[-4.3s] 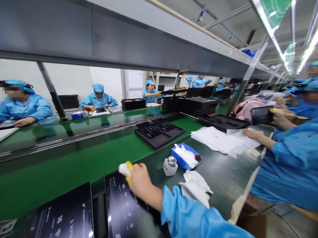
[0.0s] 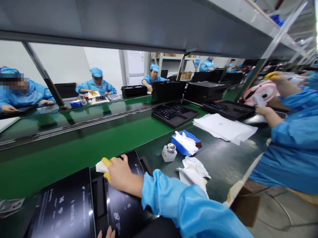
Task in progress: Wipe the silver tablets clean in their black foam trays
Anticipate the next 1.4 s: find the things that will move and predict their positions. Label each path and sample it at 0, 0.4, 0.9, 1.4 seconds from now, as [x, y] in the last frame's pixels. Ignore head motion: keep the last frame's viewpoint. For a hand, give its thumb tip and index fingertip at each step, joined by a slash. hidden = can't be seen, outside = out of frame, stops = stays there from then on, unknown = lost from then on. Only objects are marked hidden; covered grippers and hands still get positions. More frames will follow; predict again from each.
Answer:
crumpled white wipe: [101, 167] [134, 144] [138, 205] [123, 159]
right hand: [108, 172]/[111, 168] [139, 149]/[139, 146] [150, 212]/[139, 197] [127, 167]/[124, 157]

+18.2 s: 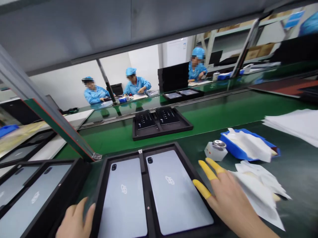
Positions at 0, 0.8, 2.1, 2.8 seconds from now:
silver tablet: [124, 198] [124, 189] [130, 169] [128, 165]
silver tablet: [175, 188] [173, 182] [196, 164] [162, 152]
left hand: [91, 204]/[86, 200] [107, 173]/[100, 190] [130, 166]/[135, 161] [130, 138]/[127, 143]
right hand: [195, 180]/[196, 165] [150, 194]/[147, 169] [195, 153]/[192, 150] [156, 136]/[156, 132]

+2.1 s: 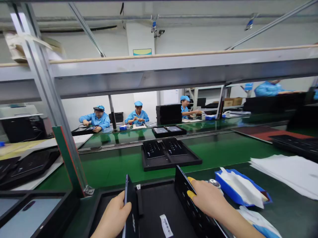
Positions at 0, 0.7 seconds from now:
silver tablet: [195, 206] [162, 189]
left hand: [129, 203]/[134, 198] [130, 170]/[127, 175]
right hand: [193, 193]/[190, 190] [156, 171]/[155, 166]

